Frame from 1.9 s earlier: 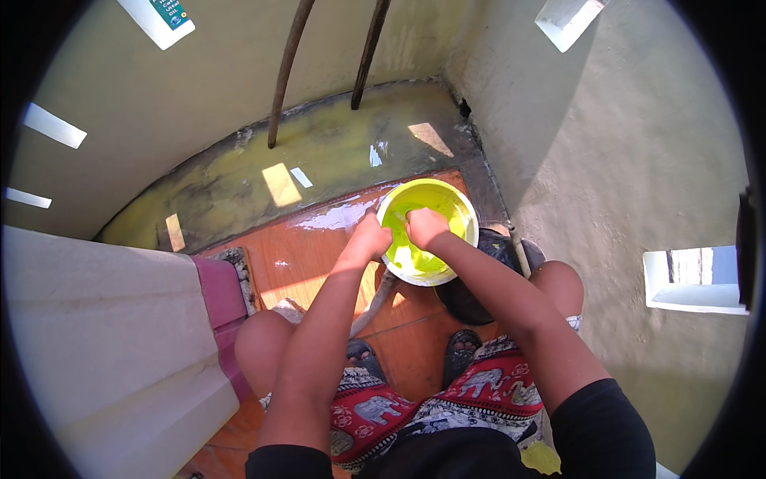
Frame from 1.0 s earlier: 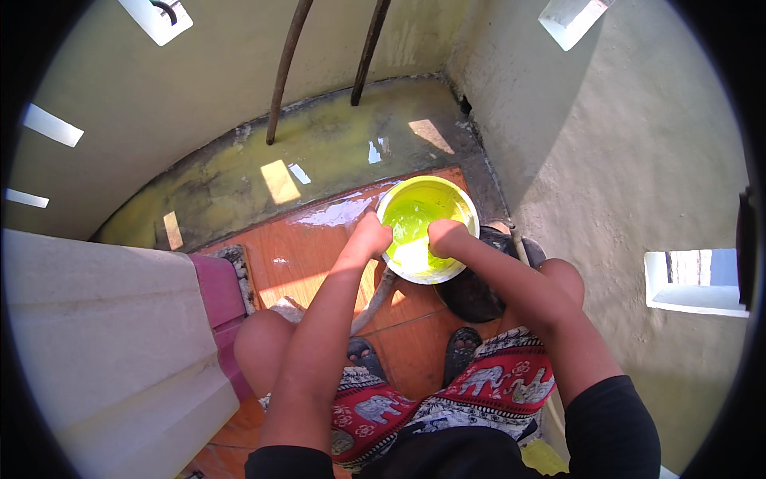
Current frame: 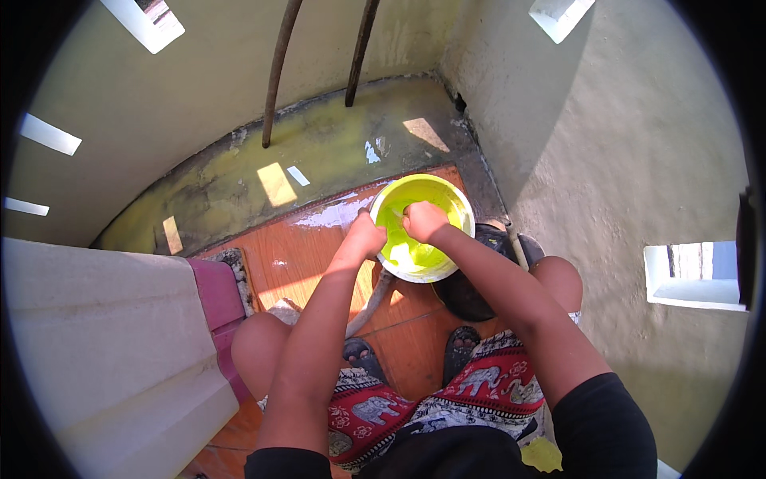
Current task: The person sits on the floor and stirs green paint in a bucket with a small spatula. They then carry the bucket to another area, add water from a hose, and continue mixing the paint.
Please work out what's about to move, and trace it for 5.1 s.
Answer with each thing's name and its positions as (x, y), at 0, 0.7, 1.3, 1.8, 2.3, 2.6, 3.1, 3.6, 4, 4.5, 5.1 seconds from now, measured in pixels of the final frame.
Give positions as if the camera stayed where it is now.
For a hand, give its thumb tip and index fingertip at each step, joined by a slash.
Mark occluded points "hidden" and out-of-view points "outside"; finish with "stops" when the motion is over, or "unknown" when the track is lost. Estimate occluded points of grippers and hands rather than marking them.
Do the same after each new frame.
blue bucket of lime-green paint: (423, 229) (421, 226) (424, 229) (420, 228) (419, 229) (417, 227) (421, 228) (424, 226) (424, 225) (446, 210) (443, 206)
small paintbrush: (400, 217) (434, 195) (410, 241) (413, 206) (385, 226) (418, 218) (426, 221) (438, 203) (439, 202) (452, 190) (456, 190)
left hand: (381, 229)/(370, 222) (383, 222)/(375, 213) (388, 224)/(381, 206) (384, 225)/(378, 210) (379, 224)/(376, 212) (376, 223)/(374, 211) (381, 223)/(379, 214) (383, 223)/(381, 213) (383, 222)/(382, 212) (417, 209)/(405, 186) (411, 209)/(402, 196)
right hand: (410, 223)/(412, 222) (448, 196)/(447, 190) (416, 242)/(418, 240) (419, 211)/(421, 210) (395, 231)/(397, 231) (427, 223)/(428, 223) (439, 217)/(439, 214) (457, 200)/(453, 198) (463, 198)/(457, 198) (476, 193)/(474, 188) (475, 193)/(475, 189)

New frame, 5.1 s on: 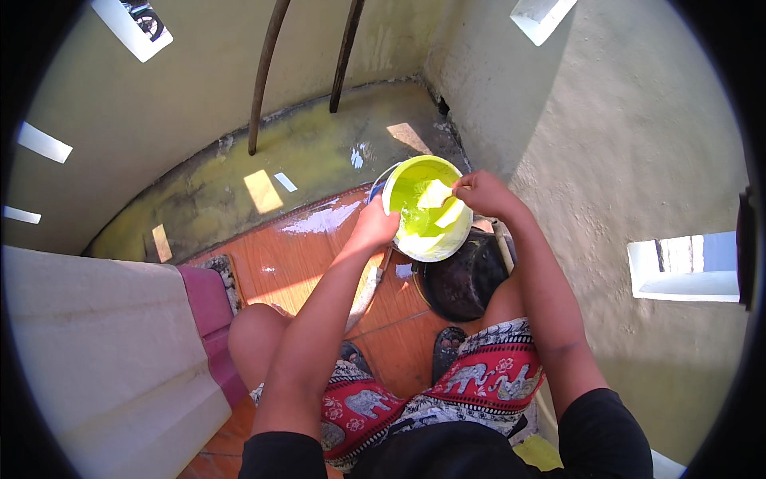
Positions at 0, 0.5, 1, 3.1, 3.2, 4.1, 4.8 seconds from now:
blue bucket of lime-green paint: (426, 208) (399, 229) (402, 234) (416, 246) (416, 245) (409, 237) (407, 236)
small paintbrush: (438, 193) (401, 224) (377, 216) (412, 260) (411, 261) (382, 233) (389, 221)
left hand: (394, 212)/(385, 200) (360, 233)/(360, 220) (362, 239)/(363, 223) (375, 242)/(372, 221) (375, 243)/(372, 222) (367, 237)/(364, 218) (364, 236)/(359, 221)
right hand: (457, 195)/(457, 191) (410, 236)/(410, 233) (384, 228)/(388, 228) (426, 262)/(432, 258) (419, 267)/(425, 264) (389, 240)/(388, 236) (398, 232)/(398, 230)

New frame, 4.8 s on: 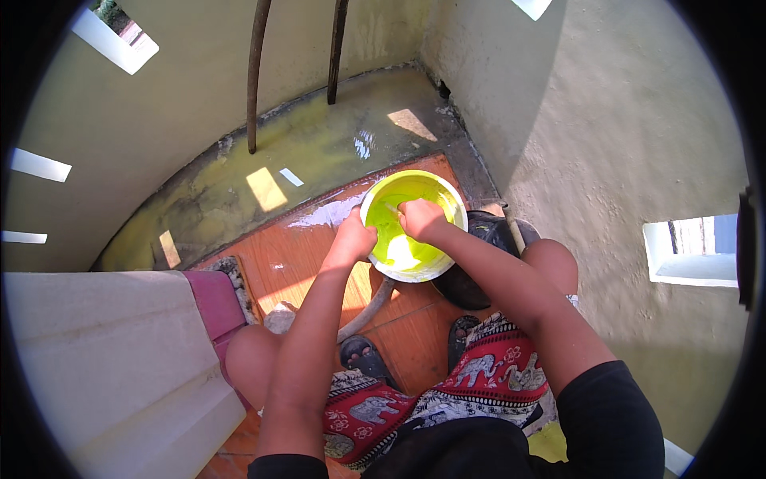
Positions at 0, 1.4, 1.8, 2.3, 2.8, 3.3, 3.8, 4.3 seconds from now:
blue bucket of lime-green paint: (414, 225) (404, 212) (403, 213) (407, 220) (404, 219) (398, 219) (392, 214) (404, 202)
small paintbrush: (395, 211) (413, 187) (402, 214) (382, 230) (401, 213) (390, 228) (431, 225) (431, 225)
beige water hose: (515, 232) (515, 232) (515, 232) (515, 232) (515, 232) (515, 232) (515, 232) (505, 218)
left hand: (369, 227)/(364, 213) (362, 213)/(356, 203) (365, 215)/(358, 205) (366, 220)/(362, 205) (362, 220)/(356, 208) (356, 222)/(352, 217) (351, 216)/(346, 219) (364, 205)/(359, 209)
right hand: (405, 222)/(405, 220) (429, 186)/(428, 182) (411, 221)/(412, 223) (387, 232)/(390, 233) (411, 220)/(411, 223) (390, 232)/(399, 225) (541, 182)/(541, 183) (498, 229)/(496, 216)

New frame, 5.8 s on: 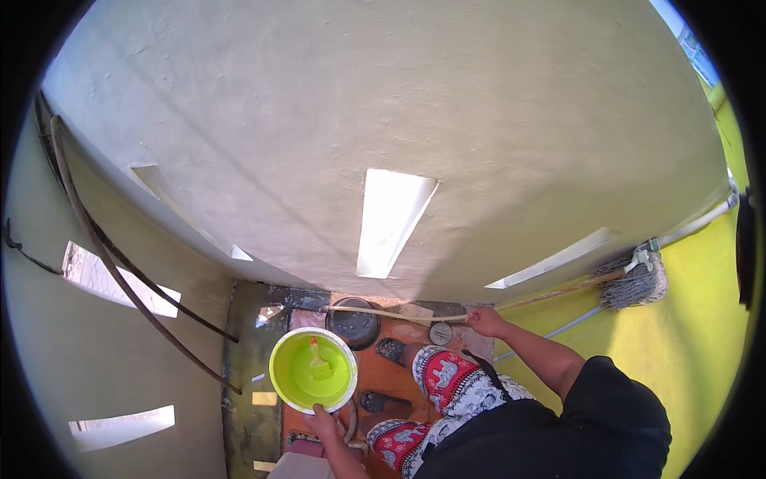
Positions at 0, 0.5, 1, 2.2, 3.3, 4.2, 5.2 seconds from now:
blue bucket of lime-green paint: (312, 370) (326, 380) (344, 394) outside outside outside outside
small paintbrush: (317, 360) (317, 360) (317, 360) (373, 428) hidden hidden outside
beige water hose: (449, 319) (473, 310) (473, 310) hidden hidden hidden hidden
left hand: (319, 404)/(309, 396) (312, 414)/(311, 409) (334, 433)/(322, 419) outside outside outside outside
right hand: (466, 322)/(471, 318) (639, 272)/(647, 282) (610, 267)/(609, 277) outside outside outside outside

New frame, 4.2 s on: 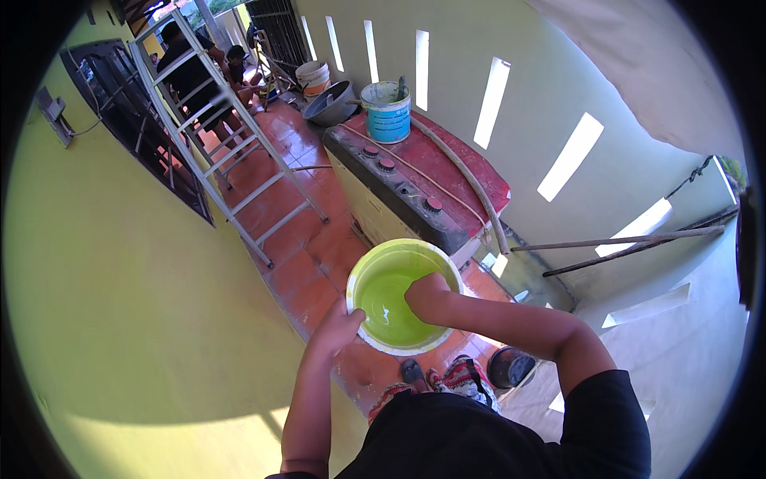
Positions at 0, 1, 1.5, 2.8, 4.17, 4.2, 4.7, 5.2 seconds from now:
blue bucket of lime-green paint: (405, 296) (436, 154) (444, 150) stops
aluminium stepladder: (221, 138) (221, 138) (221, 138) (200, 118) (208, 130) (209, 131) (217, 148) (209, 148)
left hand: (365, 313)/(366, 295) (413, 164)/(413, 161) (414, 157)/(411, 163) (180, 143)/(173, 150) (180, 173)/(183, 178) (181, 174)/(183, 179) (185, 198)/(192, 204) (157, 183)/(170, 188)
right hand: (427, 307)/(425, 303) (500, 188)/(497, 189) (403, 180)/(401, 180) (240, 103)/(243, 104) (260, 118)/(260, 125) (260, 120)/(261, 126) (274, 135)/(274, 142) (266, 124)/(262, 137)

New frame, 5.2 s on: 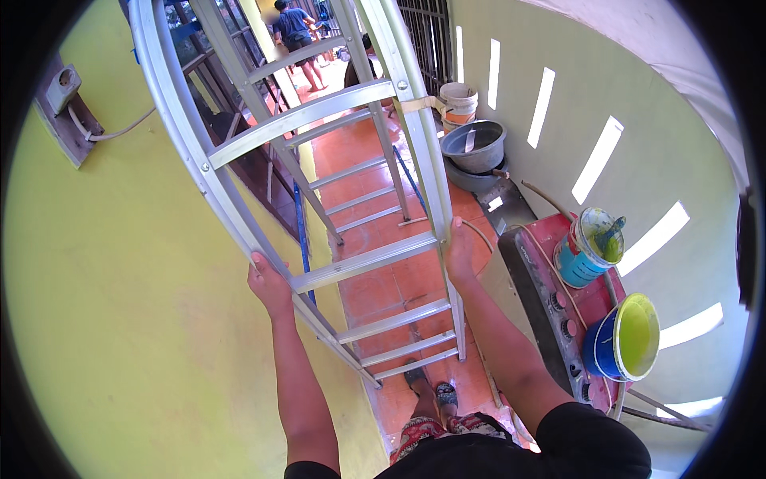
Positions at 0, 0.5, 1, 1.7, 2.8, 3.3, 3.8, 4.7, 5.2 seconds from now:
aluminium stepladder: (341, 192) (342, 279) (341, 278) (367, 365) outside hidden hidden hidden hidden
left hand: (252, 254)/(272, 257) (245, 309)/(270, 306) (249, 289)/(272, 290) (259, 331)/(283, 330) outside/(327, 460) outside outside outside outside
right hand: (456, 220)/(441, 232) (478, 255)/(459, 265) (464, 243)/(449, 254) (488, 279)/(472, 288) (537, 404)/(522, 407) (551, 436)/(528, 428) (564, 451)/(544, 434) outside/(522, 459) outside/(525, 472)

